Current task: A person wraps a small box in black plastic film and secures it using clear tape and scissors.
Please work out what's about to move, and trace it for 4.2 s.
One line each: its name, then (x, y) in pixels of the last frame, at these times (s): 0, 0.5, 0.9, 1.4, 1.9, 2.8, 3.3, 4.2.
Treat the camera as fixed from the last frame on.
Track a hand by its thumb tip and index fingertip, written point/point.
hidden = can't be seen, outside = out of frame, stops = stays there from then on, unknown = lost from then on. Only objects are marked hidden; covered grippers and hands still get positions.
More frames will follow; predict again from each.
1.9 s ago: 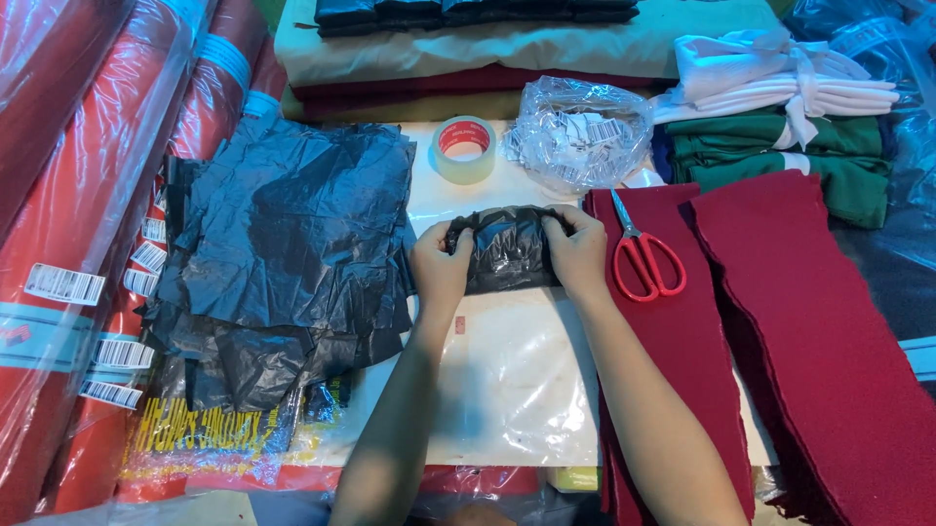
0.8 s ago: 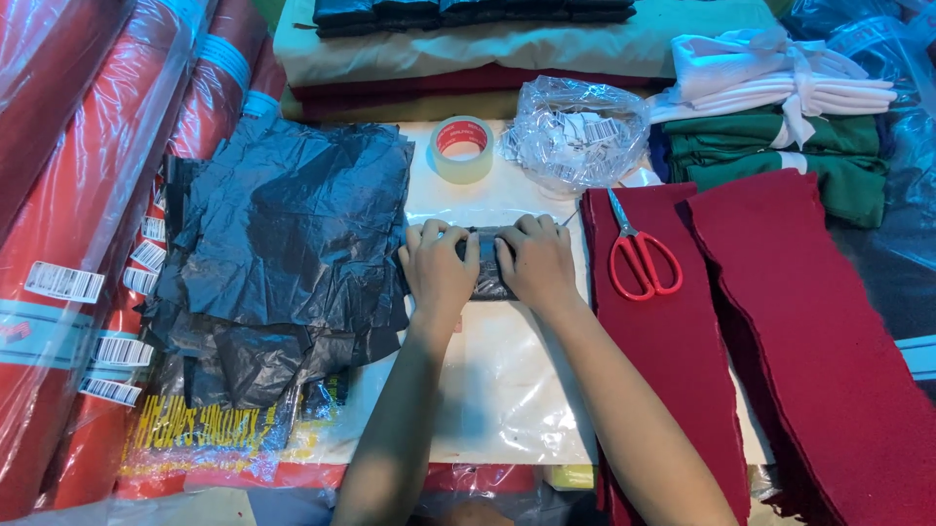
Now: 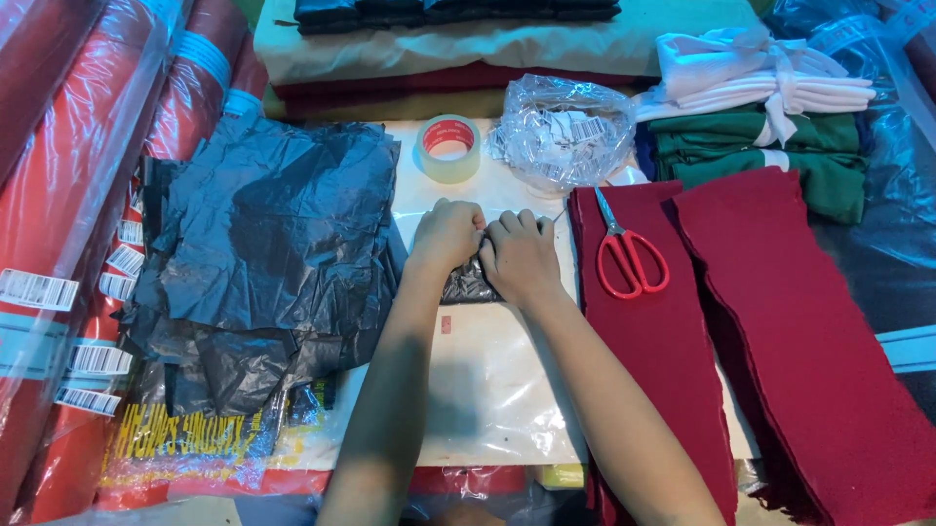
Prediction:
small box wrapped in black plastic: (474, 275) (477, 264) (476, 266) (485, 267) (482, 265) (479, 266) (484, 264) (474, 243)
left hand: (476, 232)/(481, 232) (480, 220)/(477, 221) (468, 236)/(473, 232) (449, 236)/(458, 219) (432, 230)/(444, 226) (438, 233)/(439, 219) (429, 229)/(437, 214) (407, 206)/(390, 194)
right hand: (487, 239)/(493, 241) (495, 239)/(491, 227) (489, 240)/(491, 233) (521, 234)/(505, 232) (523, 234)/(510, 232) (519, 235)/(510, 234) (553, 226)/(531, 208) (529, 222)/(523, 202)

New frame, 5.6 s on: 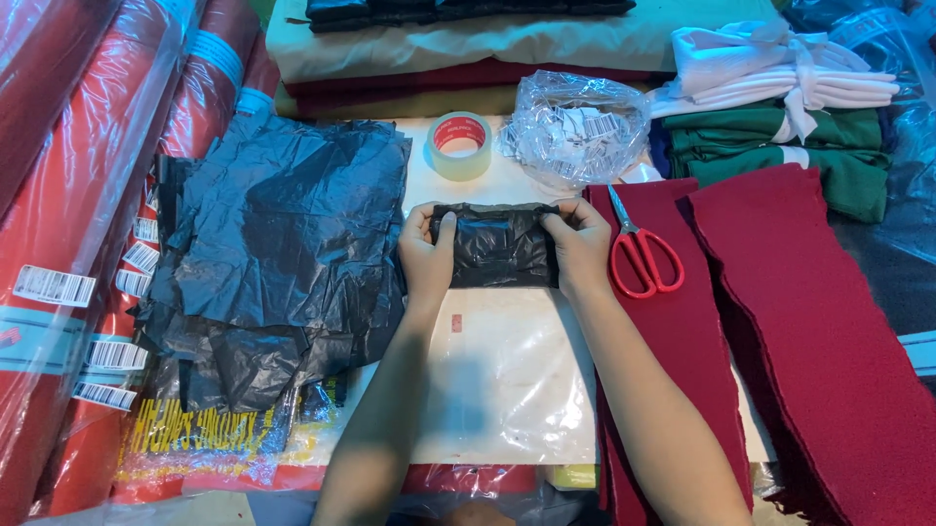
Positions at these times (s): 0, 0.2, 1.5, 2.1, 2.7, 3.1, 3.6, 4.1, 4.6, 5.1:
small box wrapped in black plastic: (496, 247) (500, 245) (501, 248) (511, 261) (505, 252) (511, 259) (512, 253) (511, 245) (505, 245) (503, 239)
left hand: (444, 215)/(449, 208) (474, 217)/(441, 191) (505, 231)/(499, 222) (503, 231)/(503, 215) (443, 220)/(452, 212) (454, 237)/(461, 228) (456, 230)/(460, 222) (454, 222)/(455, 216) (447, 211)/(447, 217) (450, 215)/(447, 205)
right hand: (544, 218)/(545, 211) (546, 217)/(545, 209) (542, 210)/(530, 209) (540, 232)/(532, 220) (551, 215)/(541, 207) (553, 217)/(541, 210) (552, 213)/(543, 204) (563, 210)/(550, 202) (550, 199)/(549, 202) (550, 197)/(544, 209)

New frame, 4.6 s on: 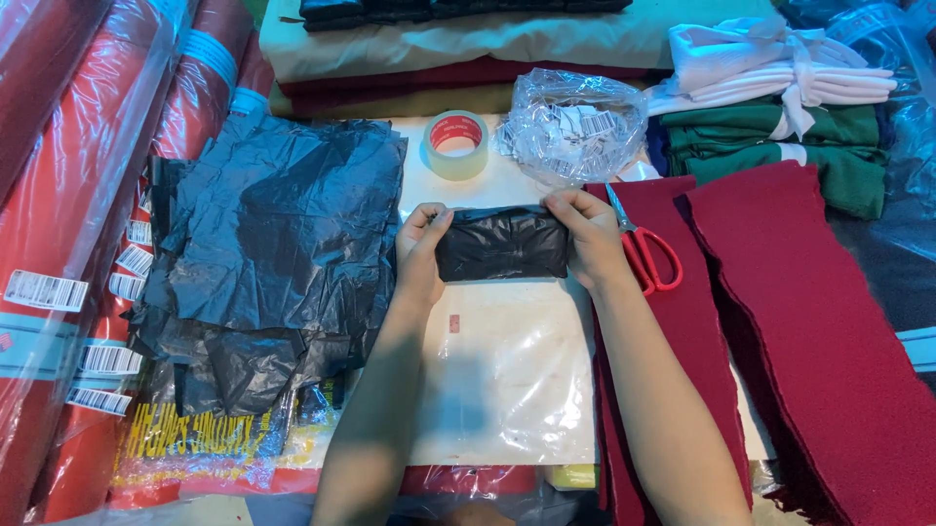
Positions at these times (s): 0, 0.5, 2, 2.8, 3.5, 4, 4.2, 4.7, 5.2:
small box wrapped in black plastic: (502, 244) (499, 238) (493, 252) (500, 264) stops
roll of clear tape: (455, 145) (455, 145) (462, 141) (486, 195) (502, 197) (500, 199) (500, 199) (551, 197) (521, 227)
left hand: (443, 211)/(444, 216) (446, 215)/(444, 204) (471, 170)/(473, 151) (483, 220)/(482, 199) (515, 238)/(509, 226) (519, 241)/(511, 236) (517, 239)/(508, 236) (479, 225)/(467, 210) (510, 240)/(514, 233)
right hand: (547, 197)/(545, 201) (546, 195)/(540, 208) (532, 227)/(526, 220) (507, 226)/(505, 215) (530, 216)/(520, 224) (530, 220)/(520, 227) (530, 223)/(524, 229) (577, 184)/(568, 160) (539, 197)/(529, 201)

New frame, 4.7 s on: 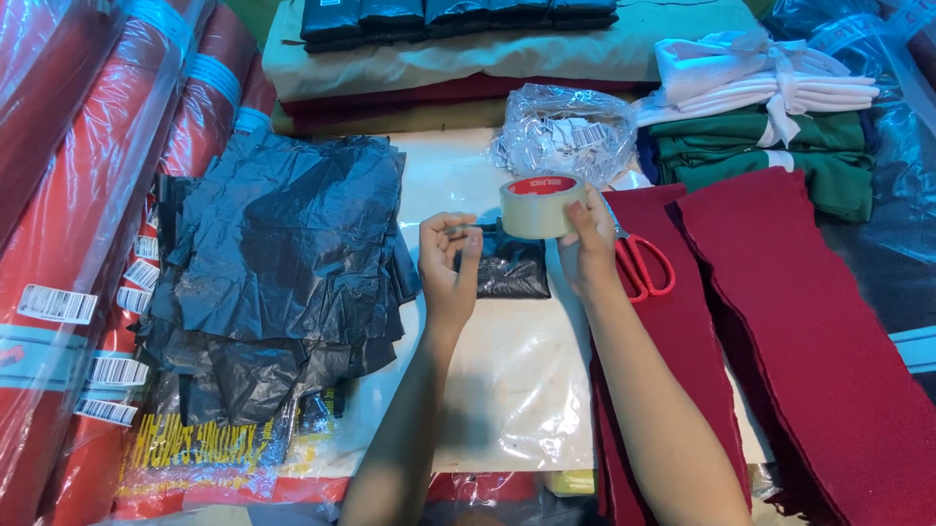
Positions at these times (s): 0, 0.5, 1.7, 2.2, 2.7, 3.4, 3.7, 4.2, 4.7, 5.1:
roll of clear tape: (543, 206) (515, 236) (515, 236) (515, 235) (515, 233) (516, 236) (524, 222) (529, 215) (523, 214) (522, 218)
left hand: (473, 234)/(461, 220) (504, 248)/(508, 242) (496, 256)/(504, 259) (494, 255)/(505, 255) (494, 257)/(504, 256) (487, 257)/(504, 254) (495, 240)/(495, 216) (495, 236)/(486, 226) (486, 235)/(486, 226) (481, 239)/(484, 241)
right hand: (567, 193)/(559, 170) (532, 206)/(522, 211) (515, 209)/(517, 212) (513, 206)/(515, 207) (514, 205)/(516, 204) (520, 204)/(515, 209) (542, 195)/(532, 189) (526, 214)/(559, 179) (504, 225)/(556, 178) (508, 230)/(554, 180)

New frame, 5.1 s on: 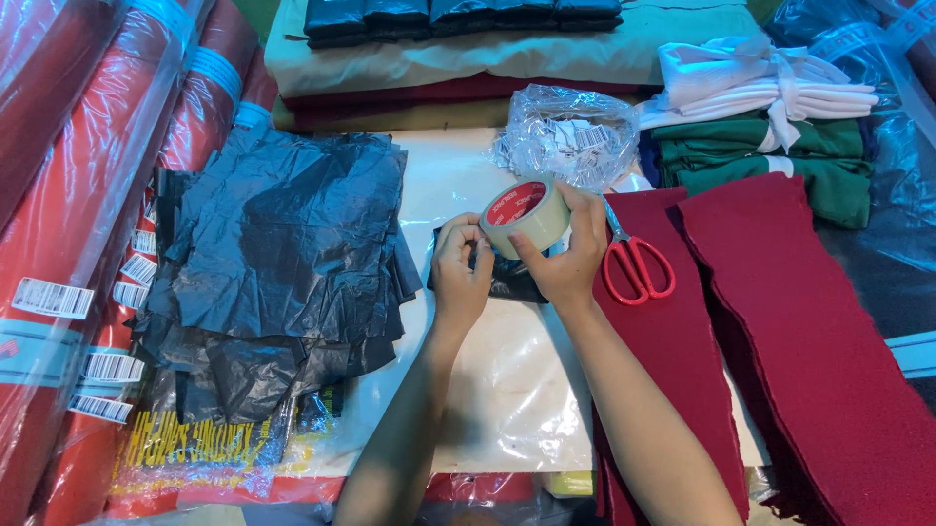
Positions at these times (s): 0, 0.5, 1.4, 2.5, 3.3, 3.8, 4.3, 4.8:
roll of clear tape: (525, 218) (533, 216) (534, 216) (541, 212) (492, 177) (488, 189) (490, 190) (491, 172)
red-handled scissors: (630, 256) (630, 256) (630, 256) (630, 256) (624, 244) (608, 237) (526, 247) (538, 260)
left hand: (483, 238)/(486, 240) (488, 239)/(491, 236) (496, 234)/(478, 215) (484, 234)/(487, 237) (447, 218)/(448, 217) (440, 213)/(444, 213) stops
right hand: (511, 230)/(558, 180) (537, 205)/(561, 184) (543, 203)/(561, 183) (585, 178)/(559, 199) (620, 234)/(627, 232) (609, 244)/(614, 213) (517, 260)/(506, 220) (546, 265)/(504, 237)

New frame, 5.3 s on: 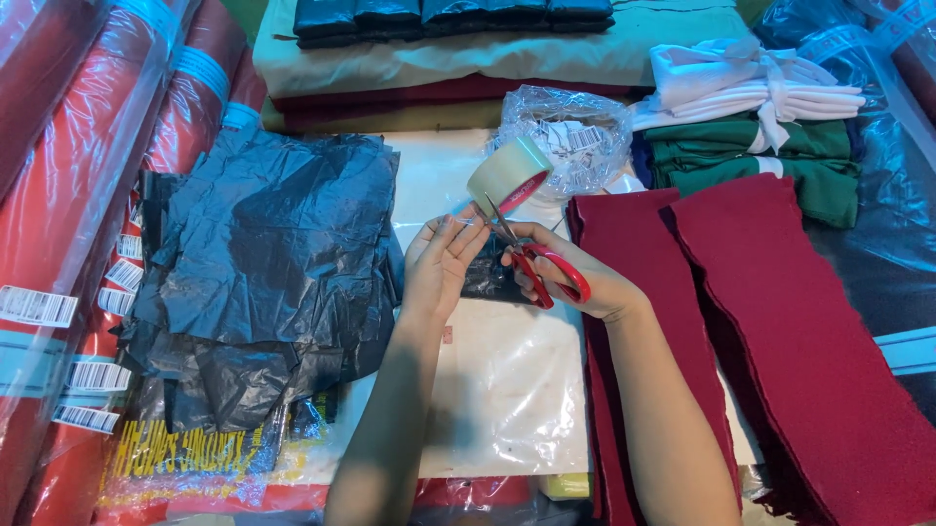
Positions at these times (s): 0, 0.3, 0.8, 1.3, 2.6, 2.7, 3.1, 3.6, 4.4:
roll of clear tape: (509, 177) (506, 174) (504, 172) (509, 177) (495, 182) (495, 179) (480, 180) (445, 176) (449, 178)
red-handled scissors: (531, 256) (528, 253) (516, 260) (510, 261) (616, 251) (611, 236) (622, 253) stops
left hand: (452, 216)/(455, 221) (452, 216)/(455, 221) (452, 215)/(453, 219) (453, 217)/(454, 220) (445, 214)/(449, 221) (447, 215)/(449, 221) (449, 218)/(454, 224) (448, 218)/(451, 224) (503, 256)/(502, 257)
right hand: (532, 264)/(500, 236) (528, 257)/(495, 234) (507, 265)/(486, 237) (493, 265)/(482, 237) (617, 246)/(611, 229) (609, 224)/(607, 209) (502, 189)/(484, 175) (472, 185)/(446, 175) (527, 236)/(526, 227)

